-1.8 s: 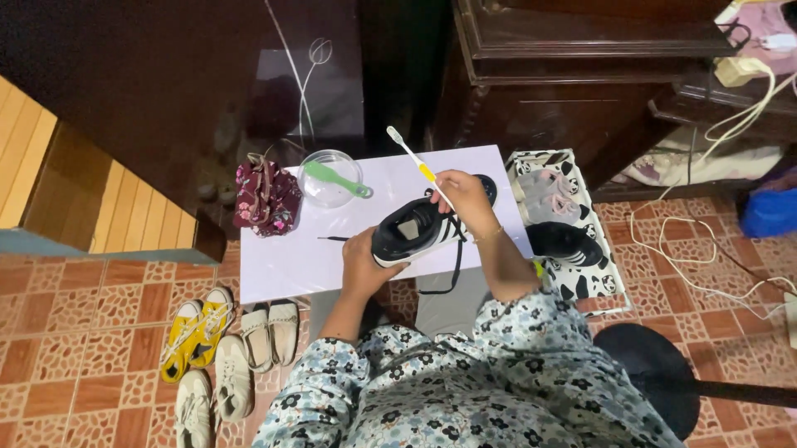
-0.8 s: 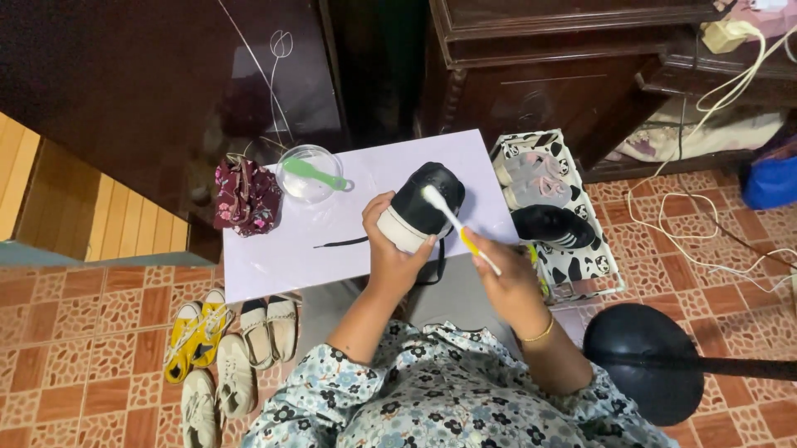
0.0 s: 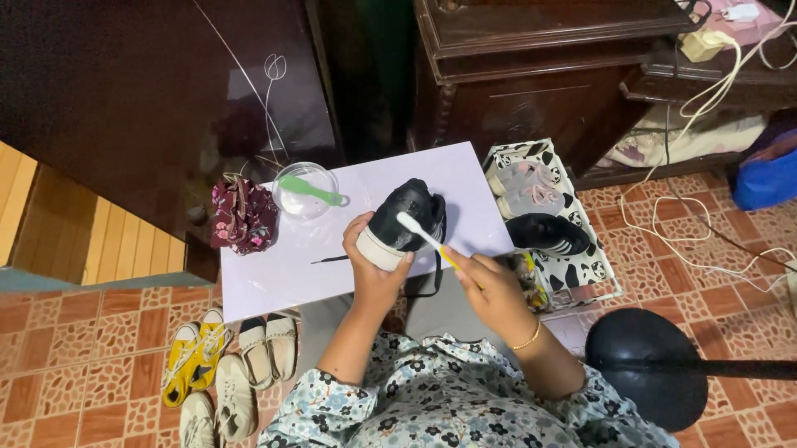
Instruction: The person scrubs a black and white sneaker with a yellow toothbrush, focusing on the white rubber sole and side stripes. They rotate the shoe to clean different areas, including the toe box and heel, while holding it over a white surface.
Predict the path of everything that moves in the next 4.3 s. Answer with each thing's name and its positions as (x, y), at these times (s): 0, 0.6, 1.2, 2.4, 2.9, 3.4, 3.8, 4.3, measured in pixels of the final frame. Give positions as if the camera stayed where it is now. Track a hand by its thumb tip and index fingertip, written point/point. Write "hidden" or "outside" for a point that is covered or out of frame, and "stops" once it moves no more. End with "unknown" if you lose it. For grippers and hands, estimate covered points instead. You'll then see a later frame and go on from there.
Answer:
black sneaker with white stripes: (403, 223) (393, 225) stops
yellow and white toothbrush: (440, 249) (440, 242) (434, 246) (414, 268) (429, 241) (424, 255) stops
left hand: (409, 251)/(364, 226) (396, 256)/(350, 230) (392, 257)/(347, 232) (388, 257)/(344, 234) (393, 261)/(348, 234) (390, 258)/(346, 230) (386, 257)/(343, 230) (380, 255)/(338, 230)
right hand: (459, 277)/(443, 254) (460, 264)/(446, 242) (454, 266)/(439, 248) (438, 284)/(421, 268) (454, 259)/(438, 243) (446, 275)/(429, 256) (438, 271)/(425, 252) (440, 267)/(427, 248)

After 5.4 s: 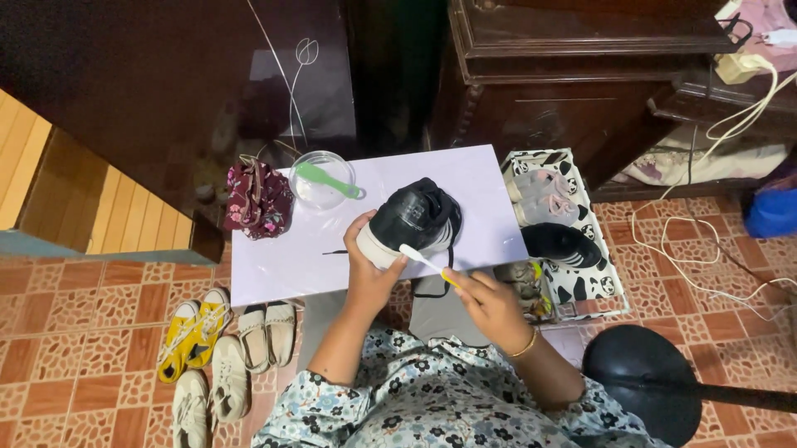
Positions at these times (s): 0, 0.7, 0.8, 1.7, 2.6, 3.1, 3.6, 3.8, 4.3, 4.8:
black sneaker with white stripes: (412, 220) (439, 231) (441, 234) (436, 240) (419, 217) (420, 217) (436, 223) (438, 225) (417, 225) (417, 220)
yellow and white toothbrush: (442, 273) (483, 262) (495, 249) (496, 253) (459, 267) (459, 272) (459, 274) (457, 278) (455, 274) (454, 269)
left hand: (409, 253)/(368, 218) (441, 270)/(407, 227) (445, 271)/(409, 228) (434, 288)/(410, 235) (394, 266)/(368, 227) (396, 269)/(370, 227) (391, 273)/(404, 240) (372, 279)/(408, 252) (393, 265)/(393, 247) (405, 260)/(394, 243)
right hand: (461, 292)/(447, 274) (511, 290)/(498, 275) (520, 282)/(507, 261) (522, 290)/(510, 267) (474, 293)/(462, 267) (471, 297)/(456, 268) (473, 290)/(459, 264) (468, 297)/(460, 271) (469, 294)/(459, 271) (466, 291)/(457, 264)

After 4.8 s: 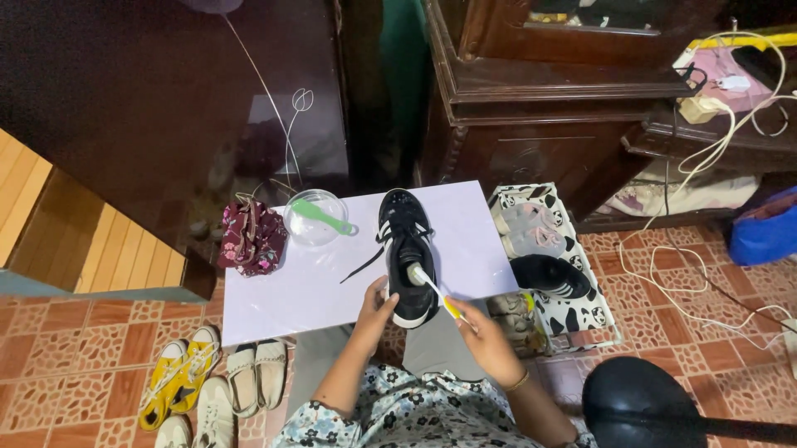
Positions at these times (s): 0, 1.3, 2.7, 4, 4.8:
black sneaker with white stripes: (407, 254) (409, 225) (401, 218) (409, 233) (408, 235)
yellow and white toothbrush: (445, 301) (433, 282) (346, 214) (444, 312) (451, 304)
left hand: (396, 294)/(386, 276) (380, 261)/(379, 239) (376, 260)/(370, 242) (398, 263)/(403, 259) (393, 266)/(394, 261)
right hand: (457, 323)/(447, 296) (442, 316)/(440, 280) (360, 223)/(356, 216) (462, 331)/(455, 316) (467, 325)/(459, 312)

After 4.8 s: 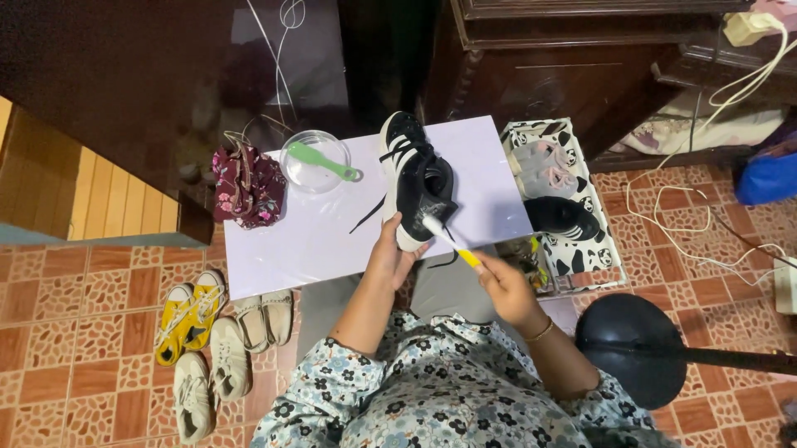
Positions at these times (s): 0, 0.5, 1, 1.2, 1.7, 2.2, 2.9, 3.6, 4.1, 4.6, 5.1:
black sneaker with white stripes: (415, 178) (413, 176) (410, 176) (410, 178) (415, 179) (429, 177) (440, 180) (440, 179) (423, 173) (430, 188) (429, 189)
yellow and white toothbrush: (461, 250) (450, 261) (467, 247) (460, 250) (456, 258) (468, 267) (495, 259) (475, 269) (454, 273) (460, 241) (444, 264)
left hand: (400, 212)/(400, 206) (397, 209)/(410, 215) (393, 209)/(408, 217) (393, 210)/(410, 218) (410, 217)/(424, 216) (430, 221)/(413, 213) (445, 224)/(418, 207) (439, 225)/(412, 204) (406, 207)/(391, 196) (399, 223)/(393, 196) (396, 221)/(391, 197)
right hand: (478, 271)/(470, 258) (468, 278)/(459, 264) (482, 265)/(472, 252) (475, 267)/(467, 252) (474, 273)/(459, 264) (485, 285)/(475, 272) (507, 276)/(497, 266) (490, 288)/(480, 276) (473, 289)/(460, 277) (474, 252)/(461, 245) (460, 277)/(453, 270)

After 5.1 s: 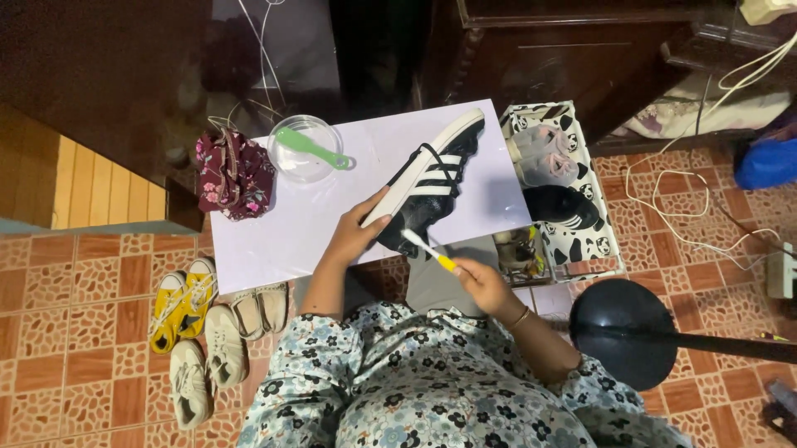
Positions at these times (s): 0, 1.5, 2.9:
yellow and white toothbrush: (441, 258) (446, 214) (460, 175)
left hand: (391, 216)/(386, 189) (375, 214)/(373, 190) (372, 211)/(373, 188)
right hand: (457, 272)/(450, 264) (455, 227)/(450, 221) (472, 188)/(467, 186)

